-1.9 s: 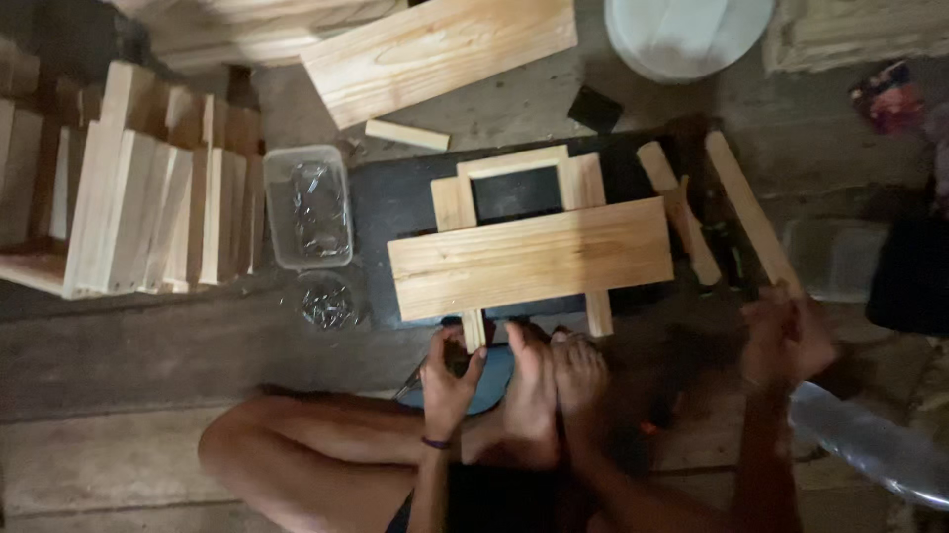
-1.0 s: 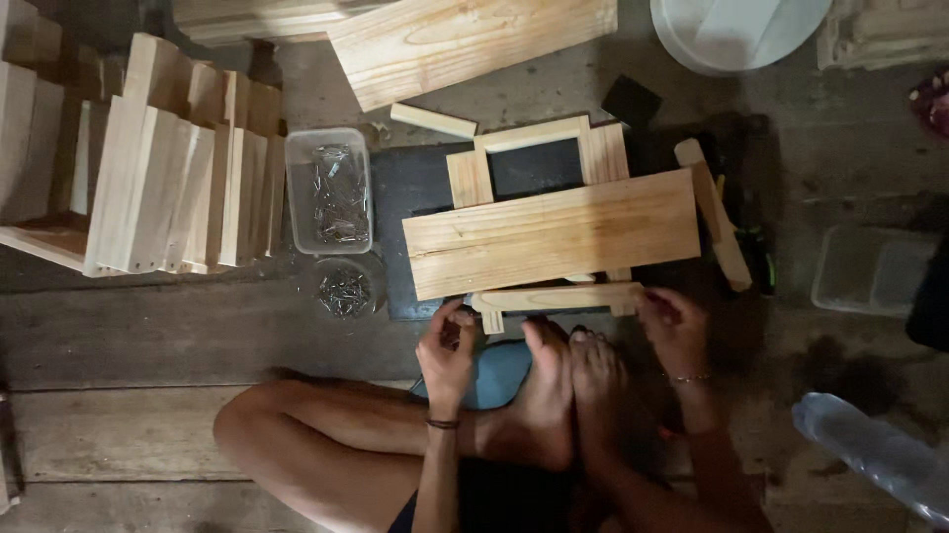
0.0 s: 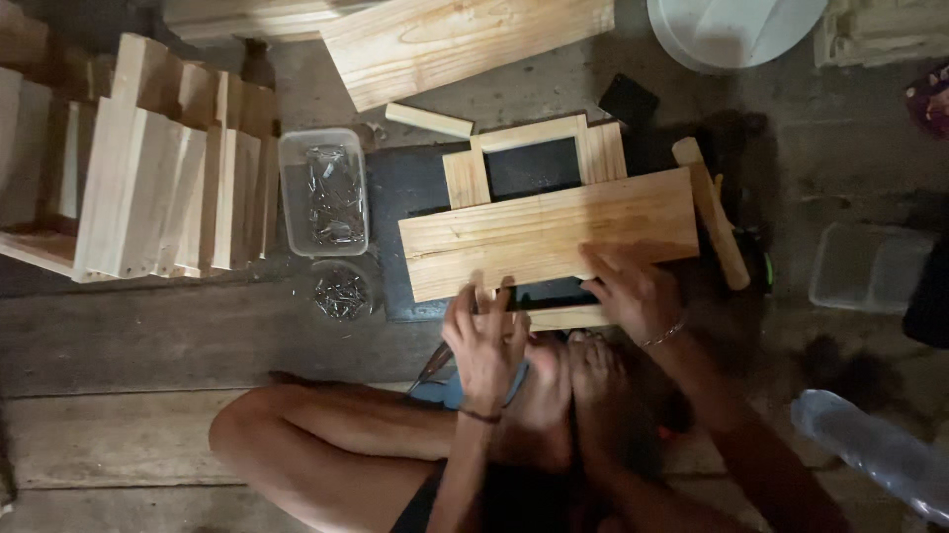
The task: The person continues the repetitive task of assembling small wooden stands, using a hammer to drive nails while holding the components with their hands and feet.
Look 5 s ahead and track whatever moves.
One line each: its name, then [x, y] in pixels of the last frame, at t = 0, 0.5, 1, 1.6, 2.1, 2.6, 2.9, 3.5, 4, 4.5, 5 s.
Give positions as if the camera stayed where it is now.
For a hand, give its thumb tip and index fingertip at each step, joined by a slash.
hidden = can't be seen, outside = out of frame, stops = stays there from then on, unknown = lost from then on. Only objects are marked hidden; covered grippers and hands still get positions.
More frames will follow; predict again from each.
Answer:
rounded wooden slat with oval grain: [552, 318] [552, 318] [552, 318] [552, 318] [548, 324] [548, 328] [558, 337] [557, 310] [545, 307] stops
left hand: [521, 311]/[506, 284] [533, 284]/[558, 227] [533, 287]/[551, 238] [566, 277]/[591, 238] [584, 260]/[598, 240] [581, 258]/[592, 238] [517, 293]/[518, 255] [479, 324]/[470, 316] [467, 316]/[464, 316] stops
right hand: [575, 273]/[593, 262] [580, 293]/[591, 274] [572, 284]/[580, 277] [586, 273]/[590, 272] [613, 307]/[617, 303] [600, 349]/[617, 319] [604, 354]/[612, 334] [635, 309]/[640, 292] [619, 316]/[626, 299] [625, 314]/[629, 296] [624, 304]/[627, 288]

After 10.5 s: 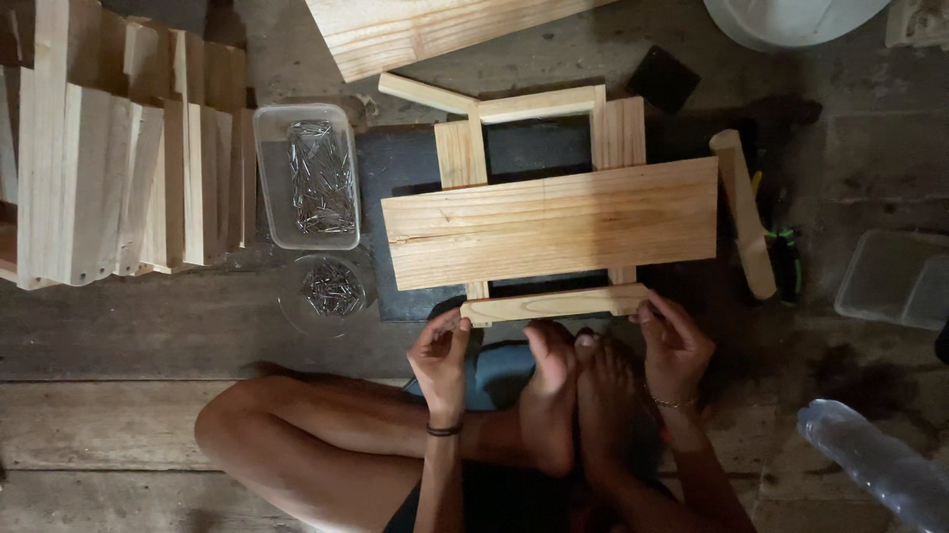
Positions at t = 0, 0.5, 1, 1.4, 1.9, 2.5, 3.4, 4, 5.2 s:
left hand: [467, 318]/[461, 309] [466, 318]/[461, 309] [467, 320]/[460, 311] [469, 320]/[461, 310] [467, 318]/[461, 309] [469, 317]/[461, 308] [465, 321]/[454, 305] [346, 314]/[341, 301] [522, 309]/[516, 291]
right hand: [642, 312]/[649, 296] [644, 315]/[650, 298] [645, 312]/[649, 297] [645, 313]/[649, 296] [645, 311]/[651, 295] [644, 314]/[653, 296] [645, 321]/[659, 300] [718, 368]/[722, 347] [723, 406]/[730, 389]

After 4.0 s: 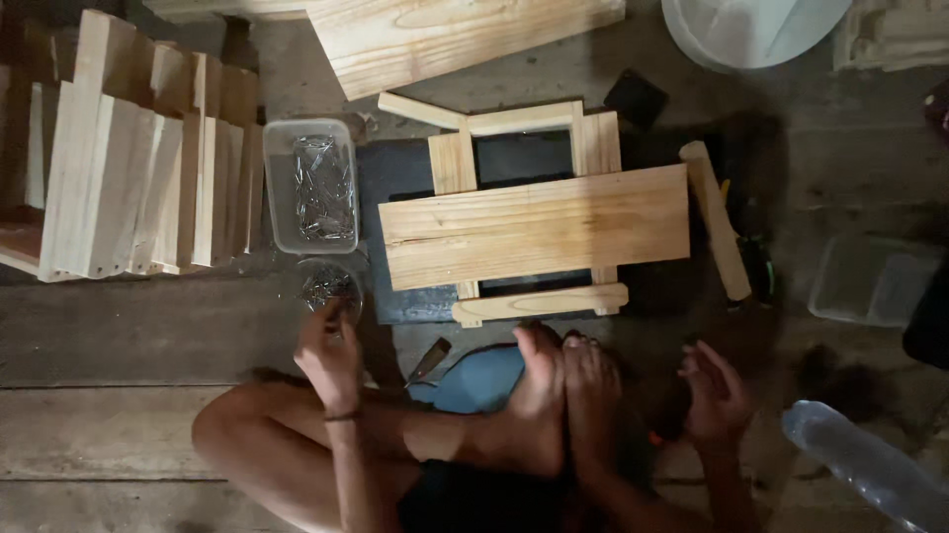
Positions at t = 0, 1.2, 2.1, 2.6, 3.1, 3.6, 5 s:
dark hammer: hidden [682, 419] [682, 419] [682, 419] [692, 407] [720, 400] [744, 432]
left hand: [340, 314]/[336, 301] [501, 296]/[497, 281] [626, 305]/[632, 303] [619, 293]/[630, 296] [620, 298]/[628, 296] [619, 299]/[624, 294] [594, 296]/[598, 292]
right hand: [695, 364]/[699, 344] [704, 404]/[710, 387] [709, 420]/[710, 405] [689, 411]/[700, 395] [683, 402]/[698, 390] [691, 405]/[721, 367] [662, 380]/[667, 357]

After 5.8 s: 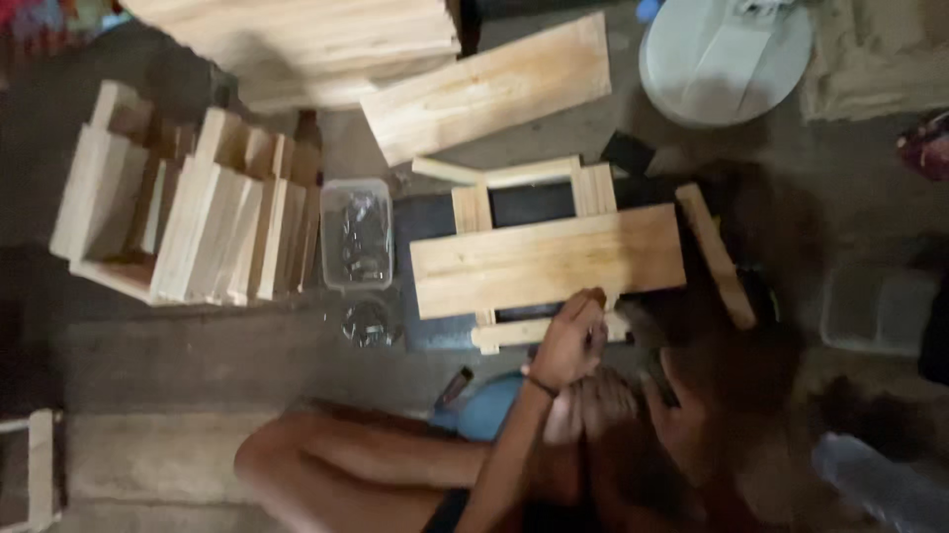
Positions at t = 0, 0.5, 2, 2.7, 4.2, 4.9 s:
dark hammer: [652, 366] [670, 381] [594, 378] [605, 383] [569, 370] [569, 369]
small brown-handled screwdriver: [452, 389] [452, 389] [452, 389] [438, 385] [420, 386] [420, 386]
left hand: [600, 319]/[601, 324] [506, 347]/[492, 340] [442, 344]/[441, 325] [477, 373]/[483, 358] [468, 329]/[474, 320] [471, 333]/[473, 323]
right hand: [646, 380]/[662, 353] [662, 403]/[682, 386] [599, 404]/[624, 429] [610, 413]/[626, 411] [584, 399]/[587, 371] [585, 396]/[592, 369]

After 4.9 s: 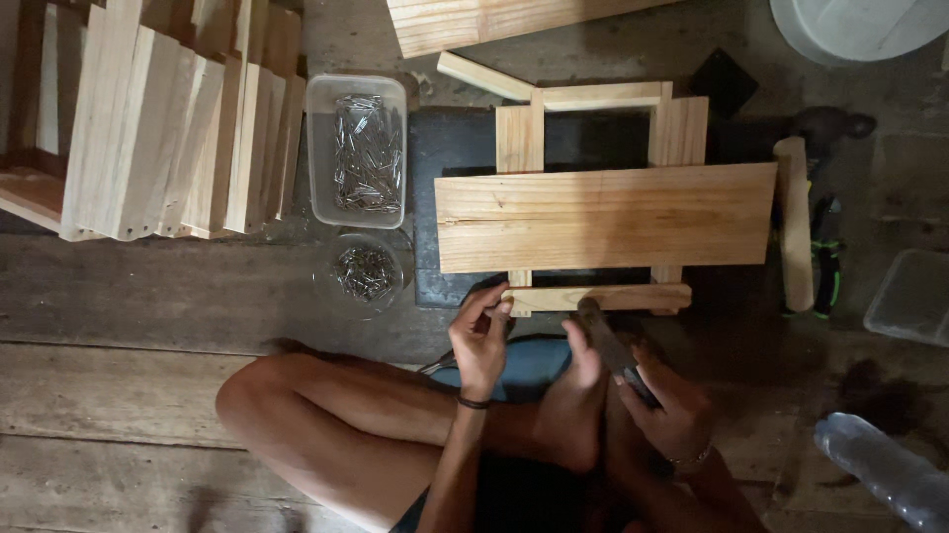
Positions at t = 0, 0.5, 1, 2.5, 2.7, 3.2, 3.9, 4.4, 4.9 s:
dark hammer: [614, 351] [616, 347] [613, 348] [613, 348] [613, 348] [613, 350] [549, 349] [582, 367] [581, 433]
left hand: [506, 301]/[508, 288] [499, 356]/[512, 330] [512, 352]/[512, 333] [501, 304]/[516, 293] [497, 306]/[518, 298] [497, 304]/[516, 296] [498, 307]/[516, 301] [495, 307]/[503, 311] [490, 307]/[499, 305]
right hand: [624, 378]/[638, 352] [628, 376]/[636, 364] [622, 379]/[633, 353] [620, 377]/[634, 350] [623, 378]/[632, 352] [623, 375]/[633, 351] [562, 374]/[569, 342] [603, 413]/[605, 374] [568, 497]/[556, 499]

